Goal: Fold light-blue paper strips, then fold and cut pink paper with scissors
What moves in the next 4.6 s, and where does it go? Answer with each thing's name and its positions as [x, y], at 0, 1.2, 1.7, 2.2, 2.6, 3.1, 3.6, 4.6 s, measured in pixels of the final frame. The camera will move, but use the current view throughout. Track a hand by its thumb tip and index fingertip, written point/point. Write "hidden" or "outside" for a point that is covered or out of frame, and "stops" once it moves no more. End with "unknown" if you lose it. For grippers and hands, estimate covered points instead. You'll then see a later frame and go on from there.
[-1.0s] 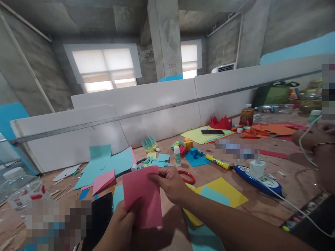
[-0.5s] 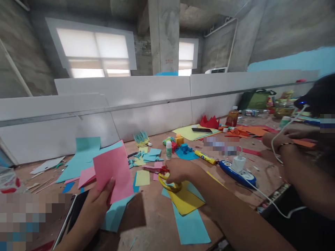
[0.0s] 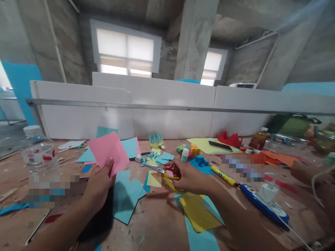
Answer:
red and yellow scissors: [165, 173] [152, 195] [153, 194] [157, 192] [158, 191] [159, 189] [162, 186] [165, 182]
pink paper sheet: [109, 154] [108, 154] [109, 154] [109, 153] [110, 154] [116, 158] [124, 162] [130, 168]
left hand: [118, 158]/[112, 168] [117, 158]/[110, 170] [119, 159]/[114, 165] [117, 161]/[114, 166] [118, 160]/[114, 175] [121, 163]/[116, 181] [125, 167]/[124, 166] [132, 173]/[131, 175]
right hand: [169, 183]/[169, 172] [152, 192]/[148, 212] [153, 191]/[147, 212] [165, 177]/[153, 214] [166, 179]/[153, 215] [171, 178]/[158, 211] [172, 175]/[159, 209] [174, 170]/[162, 202]

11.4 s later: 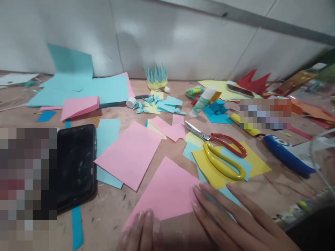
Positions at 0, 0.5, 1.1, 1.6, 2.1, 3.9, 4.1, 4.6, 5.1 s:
red and yellow scissors: [216, 146] [216, 146] [216, 146] [216, 146] [216, 146] [230, 142] [226, 145] [170, 163] [171, 167]
pink paper sheet: [165, 195] [170, 196] [174, 198] [151, 145] [197, 121] [65, 85] [14, 54] [35, 68] [72, 94]
right hand: [214, 229]/[193, 205] [181, 182]/[188, 151] [170, 190]/[175, 151] unknown

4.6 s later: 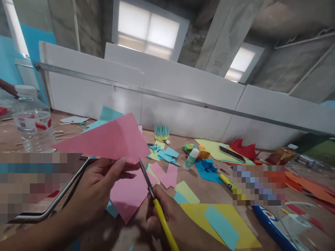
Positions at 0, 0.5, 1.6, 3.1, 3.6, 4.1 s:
red and yellow scissors: [156, 202] [155, 203] [155, 204] [155, 212] stops
pink paper sheet: [115, 139] [122, 149] [119, 150] [110, 159] [114, 161] [114, 161]
left hand: [126, 159]/[131, 162] [135, 170]/[141, 175] [138, 171]/[143, 177] [128, 174]/[130, 183] [132, 174]/[119, 202] [131, 175]/[126, 195]
right hand: [144, 228]/[144, 206] [147, 226]/[140, 203] [146, 226]/[141, 209] [136, 241]/[152, 220] [142, 238]/[151, 221] [139, 241]/[152, 220]

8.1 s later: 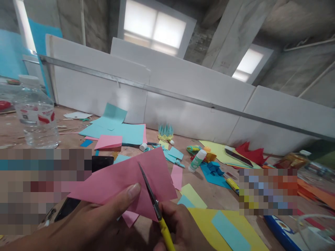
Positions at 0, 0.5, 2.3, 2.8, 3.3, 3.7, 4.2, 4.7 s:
red and yellow scissors: [161, 219] [161, 220] [190, 190] [210, 210] stops
pink paper sheet: [127, 183] [127, 188] [138, 192] [150, 189] [163, 172] [171, 171] [179, 177] [162, 193]
small folded pink paper: [109, 143] [109, 143] [109, 143] [109, 143] [109, 143] [119, 141] [155, 177] [140, 194]
left hand: [140, 187]/[138, 219] [145, 189]/[167, 227] [156, 205]/[153, 206] [163, 194]/[165, 195] [141, 184]/[148, 151] [121, 148]/[119, 144] [165, 168]/[162, 164] [150, 176]/[147, 174]
right hand: outside/[149, 232] outside/[141, 225] [200, 203]/[198, 191] [174, 202]/[175, 193] [173, 162]/[170, 157] [179, 158]/[178, 156] [175, 166]/[174, 163] [160, 208]/[158, 199]

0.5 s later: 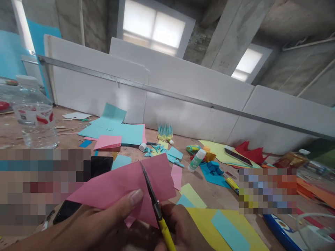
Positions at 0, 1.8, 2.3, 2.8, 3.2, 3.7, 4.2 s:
red and yellow scissors: [161, 220] [190, 189] [210, 209] stops
pink paper sheet: [126, 188] [137, 192] [148, 189] [162, 171] [170, 171] [178, 177] [161, 193]
small folded pink paper: [108, 143] [108, 143] [108, 143] [108, 143] [118, 141] [154, 177] [139, 194]
left hand: [144, 189]/[165, 227] [155, 205]/[152, 206] [162, 194]/[163, 195] [140, 184]/[147, 151] [121, 148]/[119, 144] [164, 168]/[161, 164] [149, 176]/[146, 174]
right hand: outside/[140, 225] [200, 202]/[197, 191] [173, 202]/[173, 192] [172, 162]/[168, 157] [178, 157]/[177, 155] [174, 166]/[173, 163] [158, 208]/[157, 199]

